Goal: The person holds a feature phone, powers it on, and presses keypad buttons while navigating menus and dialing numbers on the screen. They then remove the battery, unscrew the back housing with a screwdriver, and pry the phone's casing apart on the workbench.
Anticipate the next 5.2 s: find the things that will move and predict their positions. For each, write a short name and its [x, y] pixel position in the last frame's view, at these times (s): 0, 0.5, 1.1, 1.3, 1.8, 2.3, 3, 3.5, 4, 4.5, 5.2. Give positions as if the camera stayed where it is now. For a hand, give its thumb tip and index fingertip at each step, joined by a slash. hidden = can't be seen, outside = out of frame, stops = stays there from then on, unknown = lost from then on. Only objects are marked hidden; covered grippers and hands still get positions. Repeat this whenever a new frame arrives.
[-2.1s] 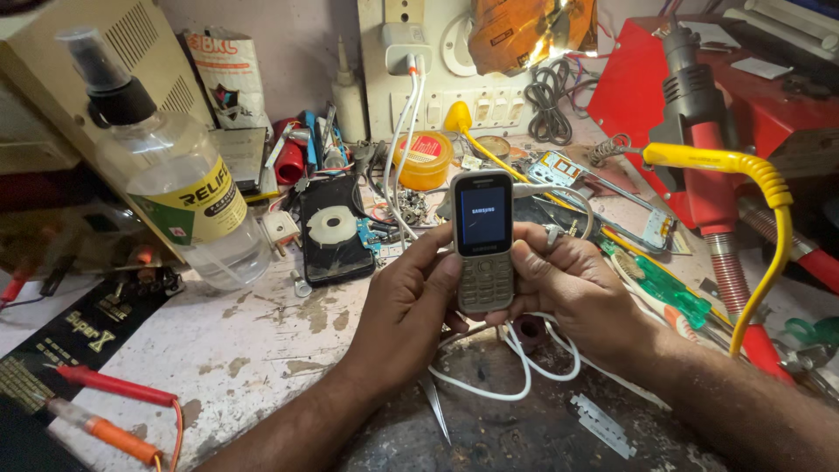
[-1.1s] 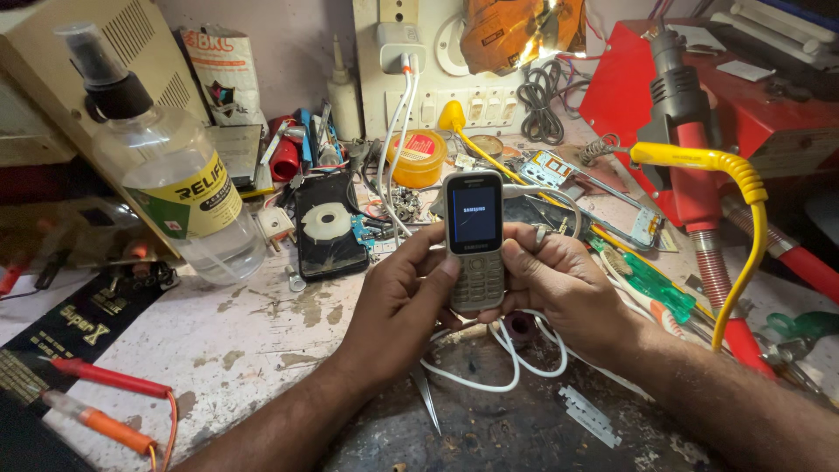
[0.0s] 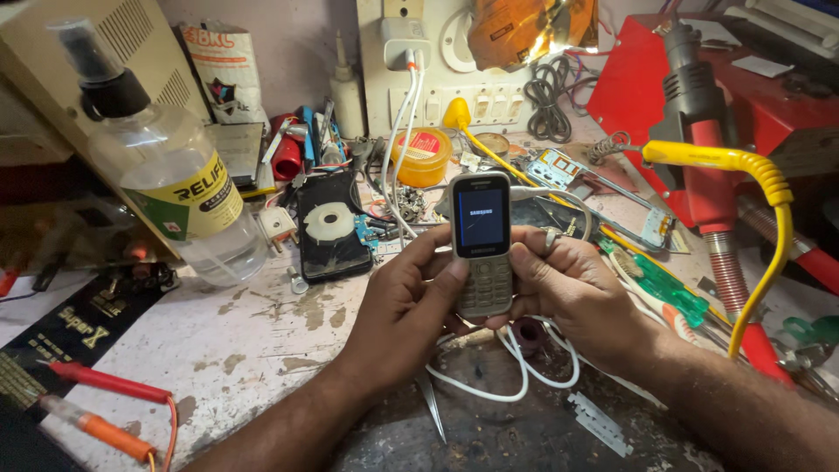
left hand: [461, 267]/[478, 234] [455, 266]/[473, 240] [446, 263]/[469, 240] [449, 264]/[468, 235] [450, 261]/[474, 235] [456, 286]/[463, 233] [457, 279]/[468, 235] [469, 292]/[469, 233] [457, 289]/[469, 235] [464, 289]/[473, 236] [454, 269]/[442, 205]
right hand: [520, 250]/[478, 249] [513, 252]/[472, 253] [510, 251]/[469, 255] [509, 248]/[468, 251] [510, 247]/[469, 250] [509, 249]/[469, 248] [512, 250]/[471, 253] [502, 265]/[469, 251] [495, 273]/[469, 252] [496, 290]/[470, 253] [516, 257]/[480, 244]

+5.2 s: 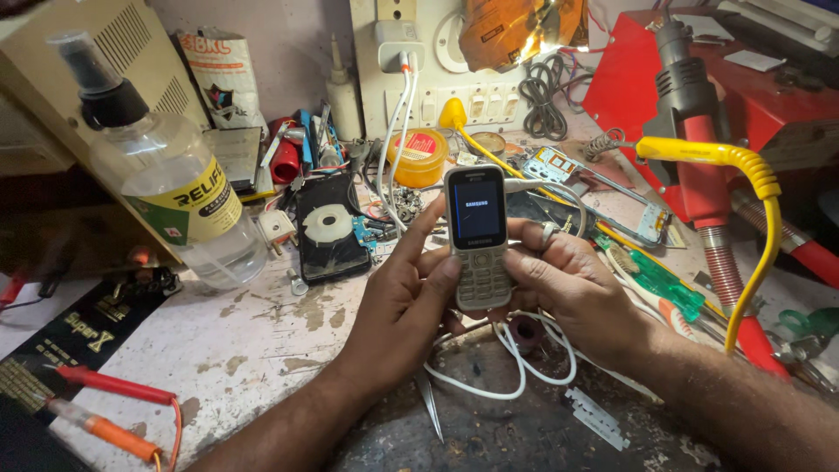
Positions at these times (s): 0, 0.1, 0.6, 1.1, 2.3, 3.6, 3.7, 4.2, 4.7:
Samsung feature phone: [478, 240] [478, 238] [480, 231] [485, 232] [479, 241] [514, 257] [520, 255] [537, 248] [527, 231]
left hand: [453, 268]/[440, 204] [458, 267]/[452, 214] [485, 309]/[437, 184] [489, 320]/[437, 183] [492, 325]/[426, 178] [511, 331]/[489, 199] [511, 335]/[492, 197] [488, 330]/[560, 238] [495, 315]/[541, 262]
right hand: [514, 255]/[478, 243] [510, 254]/[475, 237] [515, 247]/[481, 223] [524, 239]/[478, 236] [514, 239]/[471, 252] [511, 358]/[519, 169] [515, 360]/[524, 164] [526, 359]/[589, 129] [503, 320]/[593, 129]

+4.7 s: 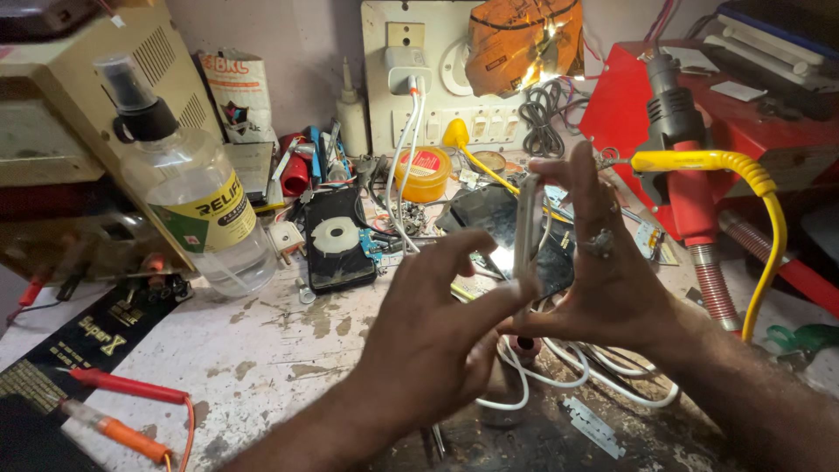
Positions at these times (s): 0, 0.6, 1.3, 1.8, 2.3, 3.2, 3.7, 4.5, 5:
Samsung feature phone: [527, 245] [535, 245] [469, 223] [490, 240] [483, 250] [482, 251] [487, 241] stops
left hand: [495, 326]/[540, 275] [487, 299]/[462, 213] [458, 265]/[469, 226] [472, 285]/[474, 231] [469, 295]/[472, 246] [464, 279]/[480, 254] [469, 314]/[477, 246] [472, 299]/[489, 249] [470, 300]/[484, 248]
right hand: [503, 333]/[589, 151] [504, 346]/[607, 138] [517, 257]/[517, 214] [510, 267]/[484, 230] [512, 274]/[479, 245] [509, 269]/[479, 243] [516, 264]/[486, 237] [512, 266]/[485, 228] [511, 268]/[484, 229]

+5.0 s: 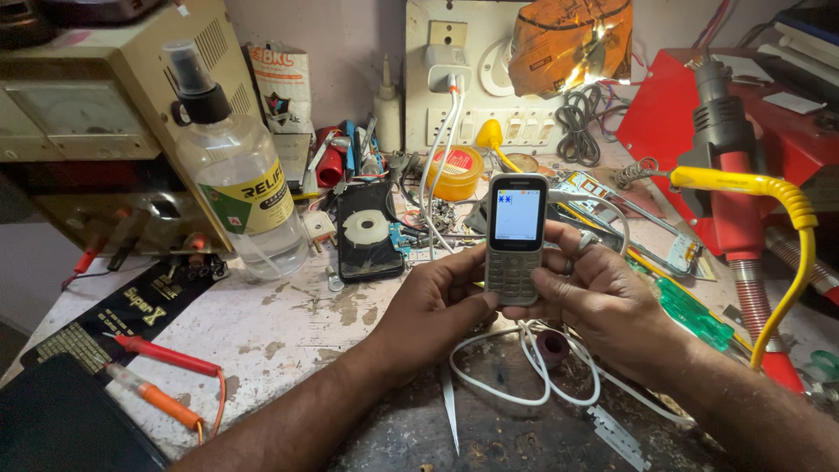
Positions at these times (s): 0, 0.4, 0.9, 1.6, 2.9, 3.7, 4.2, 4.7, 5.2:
Samsung feature phone: [515, 241] [515, 242] [518, 242] [522, 244] [513, 249] [518, 249] [514, 249] [504, 250] [498, 252]
left hand: [494, 301]/[510, 250] [493, 300]/[511, 251] [496, 304]/[512, 253] [500, 309]/[516, 253] [494, 292]/[509, 259] [497, 294]/[513, 254] [495, 294]/[510, 257] [500, 292]/[506, 262] [490, 276]/[504, 270]
right hand: [538, 272]/[511, 232] [536, 272]/[509, 234] [542, 274]/[510, 236] [538, 279]/[514, 242] [519, 279]/[501, 248] [526, 286]/[508, 251] [521, 286]/[503, 247] [539, 282]/[501, 241] [531, 286]/[494, 243]

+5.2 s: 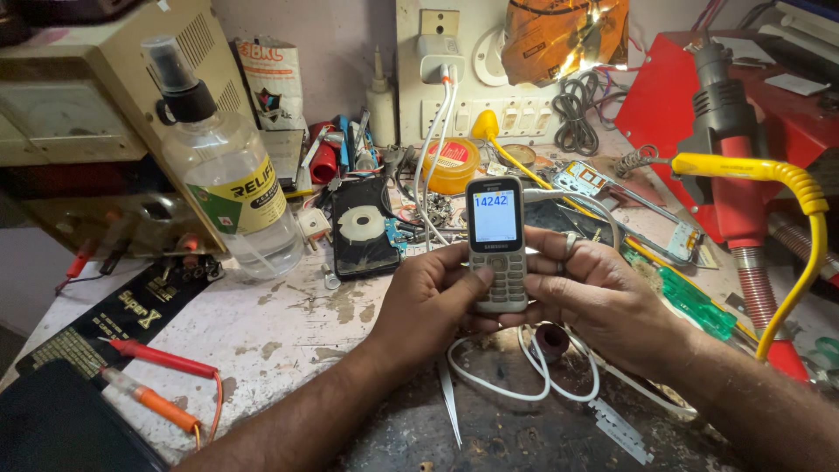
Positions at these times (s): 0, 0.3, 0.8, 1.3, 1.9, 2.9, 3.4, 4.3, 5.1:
Samsung feature phone: [497, 245] [510, 244] stops
left hand: [489, 270]/[503, 263] [487, 270]/[514, 251] [487, 271]/[514, 243] [489, 274]/[514, 239] [490, 275]/[512, 241] [492, 288]/[509, 245] [497, 292]/[510, 240] [493, 287]/[508, 239] [494, 295]/[504, 234]
right hand: [530, 279]/[492, 236] [528, 281]/[502, 238] [519, 274]/[501, 231] [548, 265]/[516, 231] [545, 267]/[512, 232] [524, 288]/[505, 232] [525, 285]/[507, 239] [534, 283]/[502, 233] [537, 281]/[507, 233]

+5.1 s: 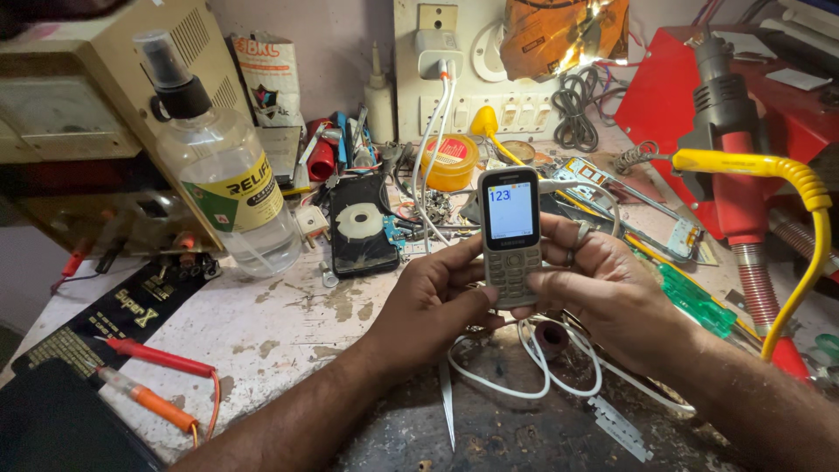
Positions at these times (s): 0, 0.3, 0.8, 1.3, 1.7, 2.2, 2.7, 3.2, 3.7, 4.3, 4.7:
right hand: [537, 278]/[506, 230] [528, 288]/[505, 229] [523, 290]/[504, 236] [516, 290]/[499, 235] [524, 281]/[520, 194] [517, 289]/[515, 206] [518, 284]/[512, 212] [519, 287]/[512, 217] [514, 288]/[506, 218] [520, 288]/[503, 215] [538, 284]/[508, 215]

